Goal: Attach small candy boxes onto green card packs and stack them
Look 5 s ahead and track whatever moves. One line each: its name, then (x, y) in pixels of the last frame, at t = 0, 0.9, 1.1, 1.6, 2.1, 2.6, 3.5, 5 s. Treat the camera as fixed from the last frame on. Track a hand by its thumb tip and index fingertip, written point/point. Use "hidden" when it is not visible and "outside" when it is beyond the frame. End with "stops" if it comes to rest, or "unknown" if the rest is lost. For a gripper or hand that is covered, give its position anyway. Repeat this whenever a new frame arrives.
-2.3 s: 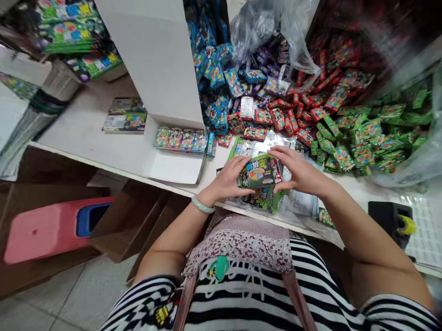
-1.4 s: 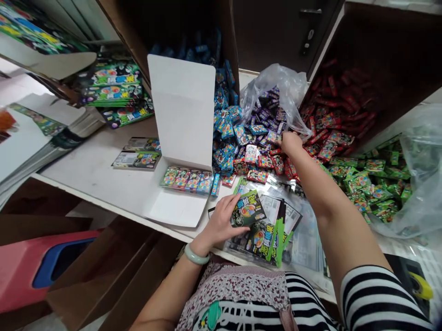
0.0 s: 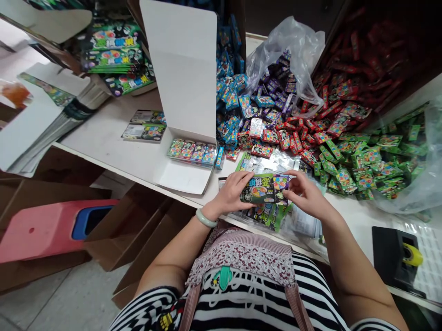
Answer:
green and black card pack: (259, 188) (242, 182) (237, 180) (241, 177) (258, 187) (261, 191) (262, 185) (275, 218)
blue candy packet: hidden hidden (236, 118) (272, 152) (283, 189) (287, 192) (279, 183) (282, 197)
left hand: (256, 206)/(256, 171) (246, 203)/(235, 165) (242, 200)/(229, 164) (243, 199)/(233, 163) (257, 207)/(255, 171) (260, 212)/(259, 175) (260, 205)/(256, 169) (272, 191)/(269, 194)
right hand: (282, 191)/(282, 175) (231, 124)/(236, 118) (232, 120)/(238, 116) (280, 147)/(280, 142) (275, 171)/(280, 174) (285, 176)/(290, 182) (285, 184)/(279, 184) (295, 198)/(294, 201)

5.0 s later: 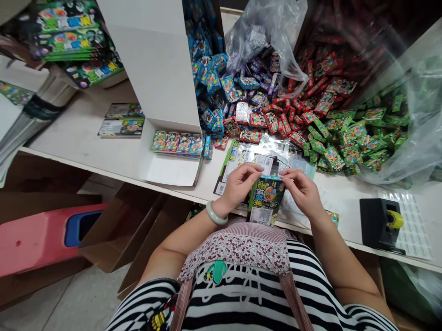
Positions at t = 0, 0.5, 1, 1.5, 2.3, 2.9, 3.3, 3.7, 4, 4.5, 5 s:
left hand: (260, 174)/(258, 178) (266, 174)/(262, 176) (266, 179)/(260, 182) (266, 184)/(262, 185) (263, 184)/(266, 178) (261, 175)/(262, 172) (261, 175)/(262, 172) (260, 175)/(261, 171) (266, 176)/(264, 174) (266, 175)/(265, 177) (270, 178)/(264, 173)
right hand: (283, 179)/(282, 182) (275, 177)/(279, 177) (276, 179)/(279, 184) (277, 183)/(279, 188) (282, 185)/(279, 181) (329, 189)/(327, 188) (326, 190)/(326, 189) (328, 190)/(329, 192) (333, 182)/(336, 186) (272, 171)/(275, 173) (268, 174)/(272, 172)

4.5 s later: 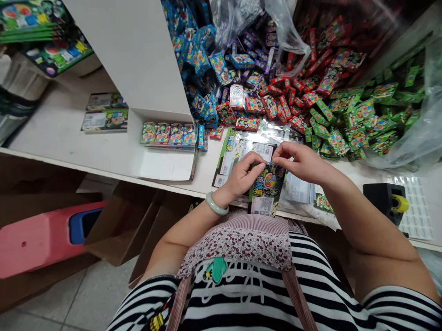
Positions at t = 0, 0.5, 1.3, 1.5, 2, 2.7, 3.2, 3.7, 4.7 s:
green and black card pack: hidden hidden hidden (255, 160) (255, 162) (260, 157) (254, 158) (257, 154) (268, 195)
left hand: (265, 165)/(265, 168) (270, 168)/(263, 163) (155, 143)/(163, 134) (170, 148)/(175, 137) (258, 183)/(248, 156) (240, 165)/(244, 152) (240, 155)/(245, 142) (241, 151)/(240, 140) (256, 164)/(257, 155)
right hand: (272, 160)/(276, 163) (268, 164)/(272, 162) (258, 172)/(261, 172) (263, 171)/(265, 171) (255, 167)/(255, 150) (261, 152)/(269, 151) (265, 140)/(259, 138) (261, 167)/(266, 166) (283, 167)/(287, 163)

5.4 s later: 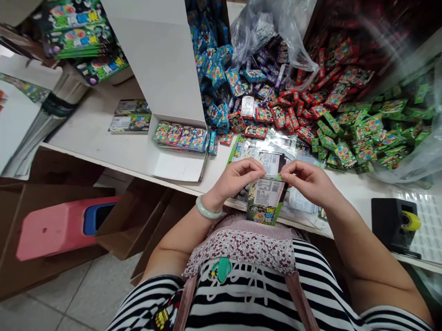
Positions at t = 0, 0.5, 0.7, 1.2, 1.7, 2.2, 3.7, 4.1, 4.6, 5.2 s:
green and black card pack: (266, 200) (265, 197) (265, 195) (267, 195) (270, 198) (267, 199) (256, 172) stops
white sticker sheet: hidden hidden (333, 211) (333, 211) hidden hidden (336, 211) (345, 207) (390, 190) (370, 190)
left hand: (264, 173)/(260, 178) (262, 177)/(260, 175) (260, 172)/(256, 171) (263, 172)/(260, 170) (272, 175)/(268, 177) (271, 175)/(265, 175) (321, 191)/(326, 189) (335, 185)/(337, 183) (368, 170)/(363, 161) (357, 174)/(356, 166)
right hand: (279, 176)/(282, 180) (292, 184)/(290, 174) (333, 178)/(331, 177) (333, 182)/(336, 186) (294, 177)/(297, 180) (266, 172)/(273, 172) (350, 208)/(356, 200) (361, 210)/(363, 204) (412, 196)/(428, 190) (389, 199)/(394, 192)

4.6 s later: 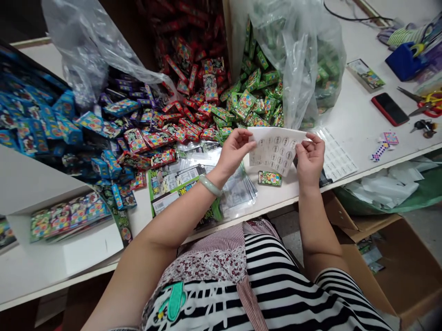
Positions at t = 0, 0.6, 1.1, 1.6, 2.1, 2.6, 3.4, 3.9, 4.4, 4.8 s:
white sticker sheet: (275, 151) (259, 162) (256, 180) (254, 179) (252, 185) (253, 178) (252, 186) (238, 200) (225, 213) (237, 198)
left hand: (254, 143)/(248, 138) (246, 153)/(244, 146) (243, 166)/(241, 161) (241, 166)/(238, 167) (241, 165)/(237, 171) (242, 169)/(241, 169) (242, 173)/(238, 171) unknown
right hand: (297, 144)/(305, 132) (279, 158)/(282, 150) (276, 164)/(277, 164) (276, 168)/(279, 168) (270, 171)/(275, 175) (265, 175)/(267, 170) (260, 175)/(265, 177) unknown

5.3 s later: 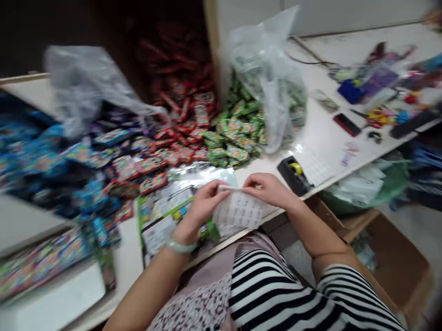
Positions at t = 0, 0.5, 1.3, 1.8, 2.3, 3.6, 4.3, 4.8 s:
white sticker sheet: (239, 209) (247, 208) (243, 210) (241, 214) (240, 217) (237, 213) (233, 211) (244, 197)
green candy packet: hidden hidden hidden hidden hidden hidden (261, 190) (276, 171)
left hand: (234, 192)/(228, 191) (237, 192)/(230, 187) (233, 190)/(227, 185) (234, 192)/(230, 187) (231, 194)/(228, 198) (230, 196)/(227, 196) (225, 192)/(218, 191) (234, 183)/(228, 183)
right hand: (242, 190)/(243, 192) (244, 191)/(246, 191) (242, 190)/(242, 189) (245, 195)/(244, 195) (242, 197)/(244, 198) (243, 198)/(245, 197) (267, 179)/(266, 169) (275, 182)/(277, 169)

